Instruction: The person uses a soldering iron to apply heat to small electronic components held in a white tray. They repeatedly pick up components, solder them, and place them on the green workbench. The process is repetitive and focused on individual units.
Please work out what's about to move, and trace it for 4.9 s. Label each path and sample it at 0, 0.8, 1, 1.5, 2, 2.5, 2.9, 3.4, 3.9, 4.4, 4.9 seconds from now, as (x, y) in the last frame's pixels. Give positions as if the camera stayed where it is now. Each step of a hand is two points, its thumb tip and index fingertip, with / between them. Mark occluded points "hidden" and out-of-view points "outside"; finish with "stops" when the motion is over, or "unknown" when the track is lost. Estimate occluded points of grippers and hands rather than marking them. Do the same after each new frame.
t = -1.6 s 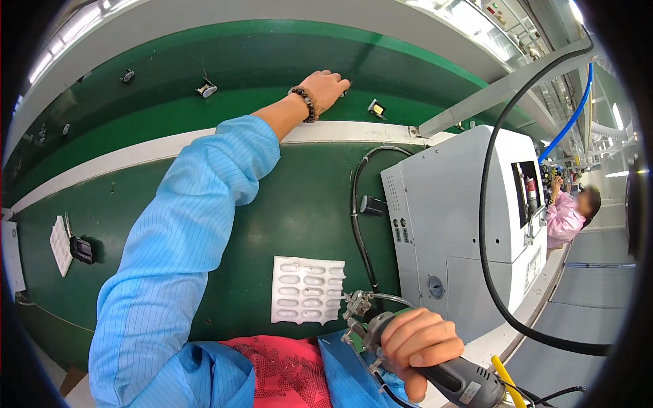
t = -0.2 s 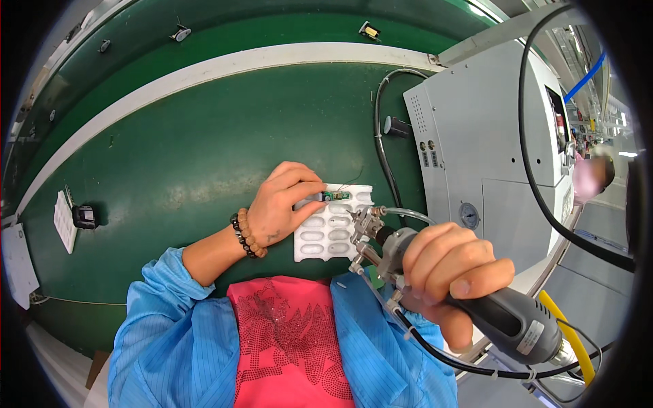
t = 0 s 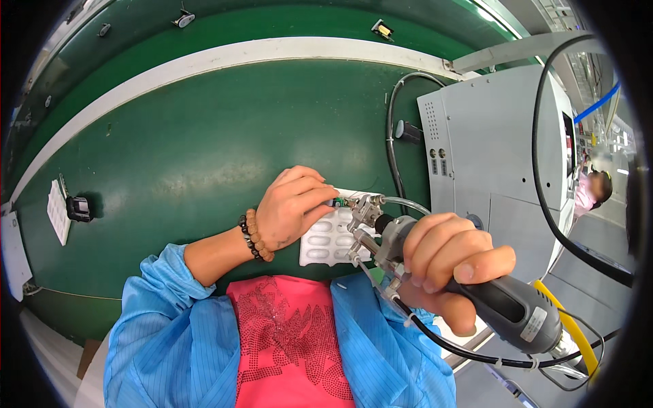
grey electric screwdriver with feed nozzle: (469, 284) (446, 265) (451, 263) (490, 327) (495, 317) (491, 315) (487, 303) (458, 272) (441, 267) (492, 310) (493, 339)
small circuit board module: (340, 202) (344, 204) (344, 201) (316, 117) (94, 32) stops
small circuit board module: (383, 30) (383, 30) (383, 30) (383, 30) (346, 26) (372, 164) (351, 206) (339, 201) (339, 201) (348, 201) (247, 13)
left hand: (329, 212)/(334, 195) (327, 212)/(334, 195) (328, 211)/(333, 193) (300, 133)/(294, 113) (332, 27)/(348, 14) (339, 171)/(353, 155) (330, 211)/(342, 185) (333, 212)/(341, 184) (333, 211)/(341, 184) (336, 210)/(339, 189) (264, 44)/(243, 18)
right hand: (441, 350)/(462, 276) (419, 331)/(435, 259) (425, 325)/(441, 256) (494, 388)/(513, 339) (484, 375)/(500, 329) (481, 375)/(499, 325) (476, 368)/(494, 311) (437, 344)/(455, 273) (415, 335)/(428, 270) (501, 386)/(518, 334) (478, 392)/(495, 347)

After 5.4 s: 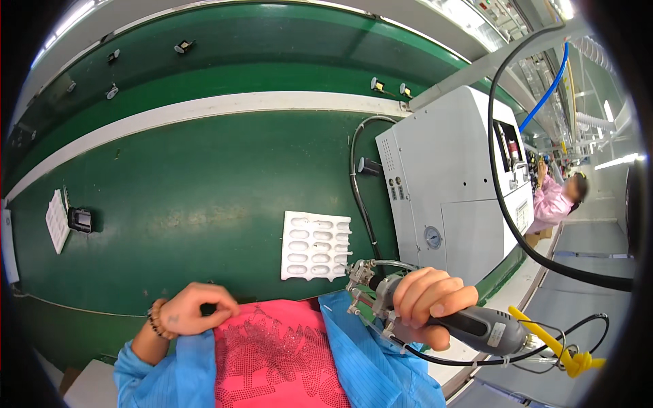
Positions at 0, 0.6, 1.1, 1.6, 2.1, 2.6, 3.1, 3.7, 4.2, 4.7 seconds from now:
grey electric screwdriver with feed nozzle: (444, 311) (429, 307) (429, 325) (433, 302) (415, 314) (410, 320) (418, 316) (411, 315) (413, 318) (402, 310)
left hand: (228, 315)/(235, 311) (194, 359)/(197, 361) (195, 333)/(198, 332) (202, 347)/(204, 347) (283, 309)/(284, 309) (288, 306)/(289, 310) (277, 297)/(282, 303) (244, 293)/(253, 299) (140, 246)/(139, 240) (85, 219)/(90, 222)
right hand: (438, 355)/(438, 310) (433, 339)/(430, 295) (428, 353)/(425, 308) (431, 319)/(428, 279) (415, 346)/(417, 291) (414, 357)/(427, 305) (428, 344)/(433, 295) (422, 336)/(418, 288) (426, 338)/(424, 290) (417, 329)/(417, 287)

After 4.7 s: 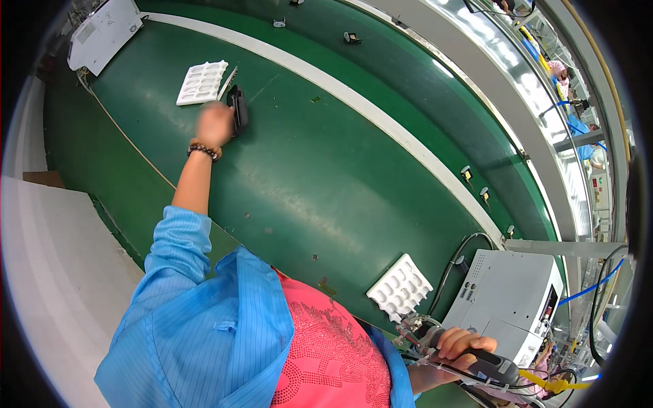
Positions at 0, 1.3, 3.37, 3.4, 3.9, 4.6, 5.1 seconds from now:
grey electric screwdriver with feed nozzle: (464, 352) (466, 355) (469, 375) (472, 374) (490, 322) (483, 303) (484, 300)
small circuit board module: (466, 173) (466, 173) (429, 281) (431, 279) (420, 274) (416, 270) (416, 270)
left hand: (232, 108)/(232, 114) (216, 108)/(210, 108) (405, 276)/(418, 274) (405, 275)/(417, 273) (397, 277)/(406, 268) stops
right hand: (470, 364)/(477, 344) (468, 366)/(475, 347) (446, 388)/(466, 370) (448, 387)/(467, 368) (485, 341)/(490, 320) (472, 322)/(483, 301) (473, 309)/(480, 297)

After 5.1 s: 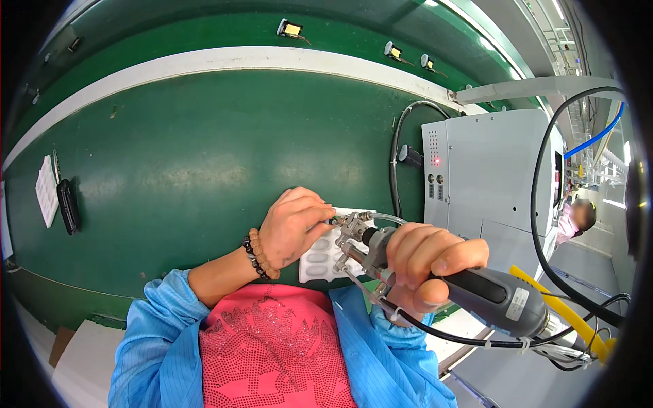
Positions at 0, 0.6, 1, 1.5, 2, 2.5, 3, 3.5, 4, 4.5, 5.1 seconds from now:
grey electric screwdriver with feed nozzle: (451, 275) (486, 342) (486, 338) (481, 339) (478, 315) (456, 278) (446, 280) (491, 346) (489, 343) (485, 341) (479, 309)
small circuit board module: (337, 219) (293, 164) (134, 1) stops
small circuit board module: (290, 29) (290, 29) (290, 29) (375, 195) (358, 227) (331, 218) (330, 221) (341, 234) outside stops
small circuit board module: (393, 50) (393, 50) (393, 50) (393, 50) (393, 50) (393, 50) (393, 50) (393, 50) (393, 50) (371, 112) (350, 223)
left hand: (327, 229)/(331, 215) (287, 167)/(285, 144) (250, 31)/(262, 13) (321, 179)/(329, 163) (325, 220)/(330, 204) (326, 223)/(331, 206) (326, 223)/(330, 207) (314, 217)/(316, 198) (301, 34)/(311, 13) (334, 110)/(339, 98) (326, 220)/(331, 203)
right hand: (428, 314)/(444, 263) (487, 390)/(501, 348) (466, 380)/(481, 337) (457, 384)/(477, 338) (455, 358)/(474, 305) (432, 324)/(452, 263) (423, 317)/(441, 259) (490, 394)/(508, 349) (468, 380)/(485, 337) (459, 380)/(480, 337) (458, 351)/(478, 299)

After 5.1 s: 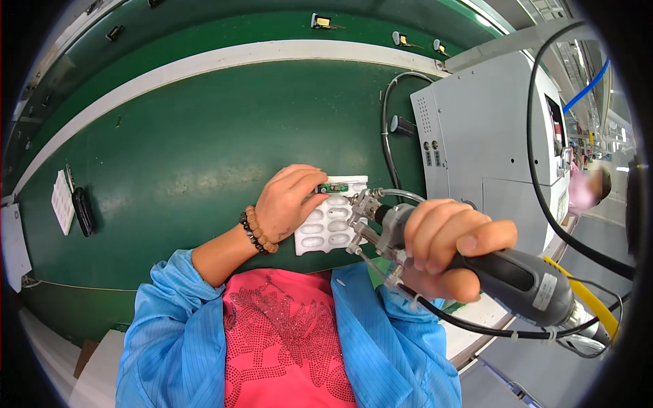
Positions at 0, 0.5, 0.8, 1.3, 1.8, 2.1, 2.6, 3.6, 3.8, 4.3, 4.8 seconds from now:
grey electric screwdriver with feed nozzle: (471, 260) (429, 223) (424, 221) (416, 218) (458, 259) (505, 314) (499, 306) (486, 299) (476, 280) (427, 230) (418, 219)
small circuit board module: (333, 188) (328, 188) (327, 187) (321, 186) (325, 187) (294, 159) (91, 37) stops
small circuit board module: (321, 21) (321, 21) (321, 21) (321, 21) (321, 21) (321, 21) (263, 23) (334, 188) (330, 189) (315, 187) (314, 186)
left hand: (323, 196)/(324, 178) (322, 199)/(323, 181) (323, 199)/(323, 181) (322, 200)/(324, 181) (325, 196)/(325, 180) (292, 168)/(288, 148) (256, 33)/(263, 16) (326, 195)/(334, 181) (322, 197)/(324, 181) stops
right hand: (452, 312)/(469, 248) (422, 285)/(430, 211) (414, 287)/(425, 213) (396, 279)/(414, 208) (461, 324)/(472, 250) (510, 377)/(526, 322) (482, 352)/(497, 296) (456, 340)/(477, 286) (447, 324)/(465, 267) (400, 284)/(417, 214) (385, 268)/(404, 204)

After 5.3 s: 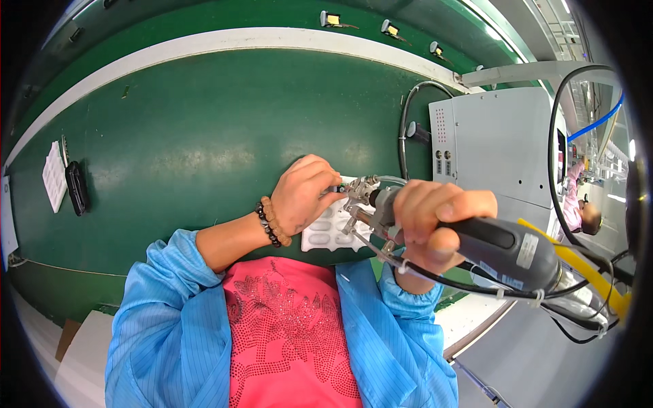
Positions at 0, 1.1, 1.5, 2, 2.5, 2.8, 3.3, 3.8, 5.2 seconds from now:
grey electric screwdriver with feed nozzle: (459, 230) (508, 310) (508, 305) (502, 299) (477, 265) (464, 250) (459, 246) (451, 242) (503, 308)
small circuit board module: (339, 189) outside stops
small circuit board module: (331, 19) (320, 10) (386, 95) (371, 189) (353, 192) (343, 190) (340, 190) (340, 194) outside
small circuit board module: (390, 29) (390, 29) (390, 29) (390, 29) (390, 29) (390, 29) (390, 29) (390, 29) (286, 6)
left hand: (336, 197)/(338, 182) (304, 20)/(310, 6) (349, 101)/(350, 83) (338, 185)/(345, 168) (333, 198)/(338, 180) (333, 199)/(338, 183) (332, 200)/(336, 184) (331, 200)/(337, 185) (280, 9)/outside
right hand: (449, 277)/(457, 222) (487, 337)/(500, 300) (491, 331)/(501, 292) (490, 329)/(502, 285) (462, 305)/(477, 247) (453, 289)/(466, 228) (440, 287)/(456, 227) (427, 263)/(440, 220) (489, 339)/(498, 300)

